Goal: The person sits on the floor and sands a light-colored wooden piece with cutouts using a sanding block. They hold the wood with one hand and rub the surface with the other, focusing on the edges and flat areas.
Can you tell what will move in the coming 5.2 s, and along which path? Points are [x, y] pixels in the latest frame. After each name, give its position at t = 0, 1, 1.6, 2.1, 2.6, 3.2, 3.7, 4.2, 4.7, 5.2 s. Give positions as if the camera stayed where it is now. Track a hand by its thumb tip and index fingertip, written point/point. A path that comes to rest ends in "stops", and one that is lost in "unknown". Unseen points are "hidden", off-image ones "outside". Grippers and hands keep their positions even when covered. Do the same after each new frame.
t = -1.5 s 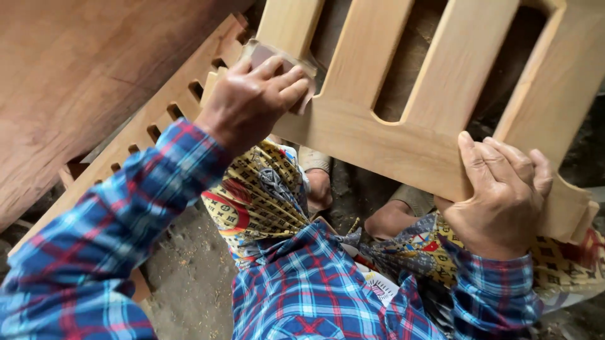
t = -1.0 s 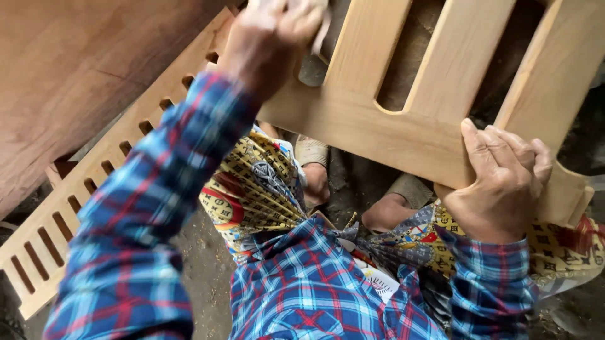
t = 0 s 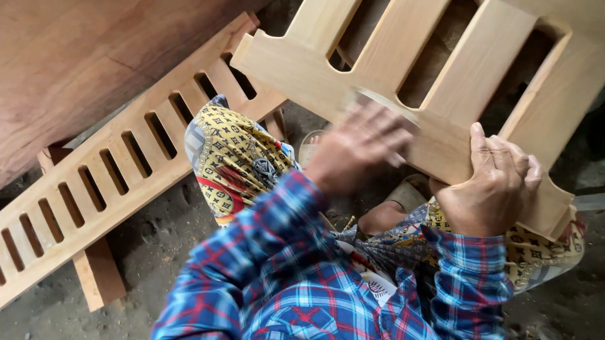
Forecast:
sandpaper sanding block: [383, 118] [353, 104] [295, 87] [265, 83] [273, 68] [311, 87] [384, 126] [405, 159] [337, 95] [266, 53]
left hand: [392, 150]/[403, 134] [374, 139]/[381, 120] [336, 106]/[340, 106] [304, 101]/[303, 87] [306, 87]/[304, 71] [329, 103]/[334, 87] [391, 164]/[402, 141] [415, 202]/[426, 170] [365, 117]/[370, 105] [306, 70]/[303, 51]
right hand: [443, 176]/[475, 126] [442, 171]/[474, 128] [441, 172]/[474, 129] [442, 172]/[474, 128] [439, 173]/[475, 128] [440, 170]/[474, 128] [422, 168]/[475, 128] [422, 165]/[475, 128] [439, 167]/[472, 129] [440, 172]/[475, 129]

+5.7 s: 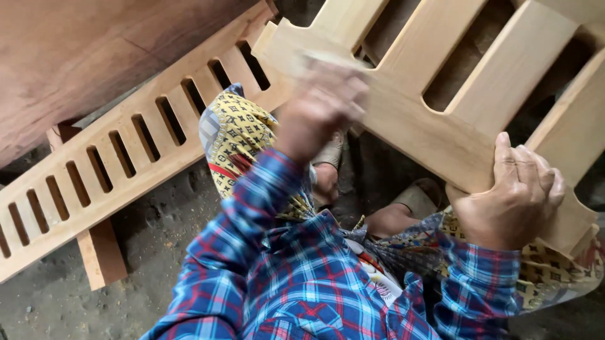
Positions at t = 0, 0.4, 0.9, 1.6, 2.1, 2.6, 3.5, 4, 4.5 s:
short light wooden panel with three slots: [470, 53] [468, 51] [465, 50] [465, 50] [461, 52] [464, 52] [457, 37] [463, 43] [487, 18]
sandpaper sanding block: [333, 77] [394, 118] [470, 179] [523, 198] [379, 130] [528, 199] [469, 160] [485, 148] [525, 120]
left hand: [344, 92]/[357, 82] [402, 156]/[420, 133] [449, 198]/[469, 184] [348, 86]/[346, 62] [344, 89]/[352, 65] [344, 87]/[355, 64] [364, 85]/[355, 48] [382, 85]/[370, 58] [409, 63]/[406, 28]
right hand: [455, 172]/[501, 135] [459, 172]/[499, 135] [428, 192]/[504, 143] [512, 196]/[510, 184] [362, 146]/[369, 121] [485, 197]/[497, 175] [436, 175]/[450, 150] [485, 175]/[475, 128] [496, 157]/[511, 104]

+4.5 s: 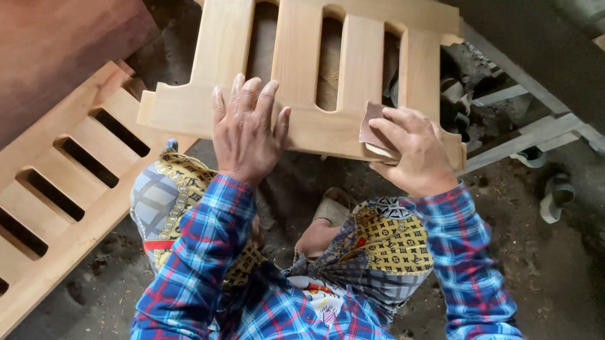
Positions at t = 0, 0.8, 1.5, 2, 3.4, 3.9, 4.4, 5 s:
short light wooden panel with three slots: [329, 60] [342, 67] [342, 66] [344, 69] [347, 72] [347, 74] [349, 76] [359, 81]
sandpaper sanding block: [383, 132] [453, 156] [449, 148] [436, 170] [444, 154] [326, 156] [421, 160] [382, 193]
left hand: [287, 110]/[274, 83] [304, 120]/[300, 95] [298, 124]/[298, 97] [296, 125]/[299, 97] [291, 128]/[296, 96] [290, 128]/[294, 94] [288, 126]/[294, 92] [384, 188]/[376, 191]
right hand: [375, 163]/[370, 123] [436, 154]/[438, 146] [436, 144]/[437, 138] [408, 166]/[408, 155] [424, 144]/[424, 136] [308, 166]/[308, 145] [405, 151]/[401, 143] [388, 187]/[378, 185]

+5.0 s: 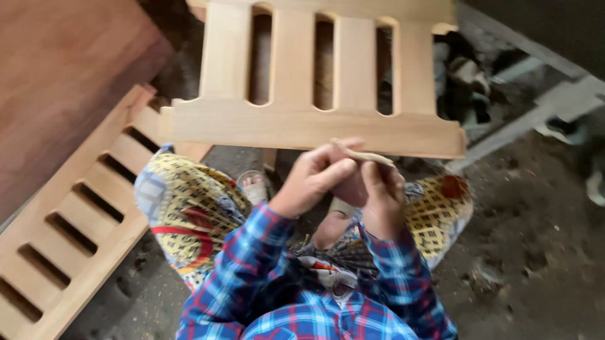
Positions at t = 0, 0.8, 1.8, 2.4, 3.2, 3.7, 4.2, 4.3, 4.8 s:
short light wooden panel with three slots: [323, 64] [324, 63] [319, 49] [320, 51] stops
sandpaper sanding block: [361, 168] [225, 108] [343, 136] [369, 141] [352, 137] [173, 65] [255, 92] [208, 68] [368, 128]
left hand: [359, 162]/[354, 166] [229, 122]/[233, 103] [356, 154]/[363, 141] [390, 164]/[381, 139] [363, 145]/[359, 121] [215, 72]/[209, 55] [266, 103]/[287, 93] [236, 73]/[238, 64] [373, 150]/[386, 135]
right hand: [368, 162]/[359, 162] [395, 161]/[422, 108] [361, 163]/[396, 115] [367, 162]/[398, 116] [363, 164]/[399, 117] [362, 168]/[400, 117] [367, 169]/[397, 118] [368, 169]/[399, 116] [369, 165]/[418, 109]

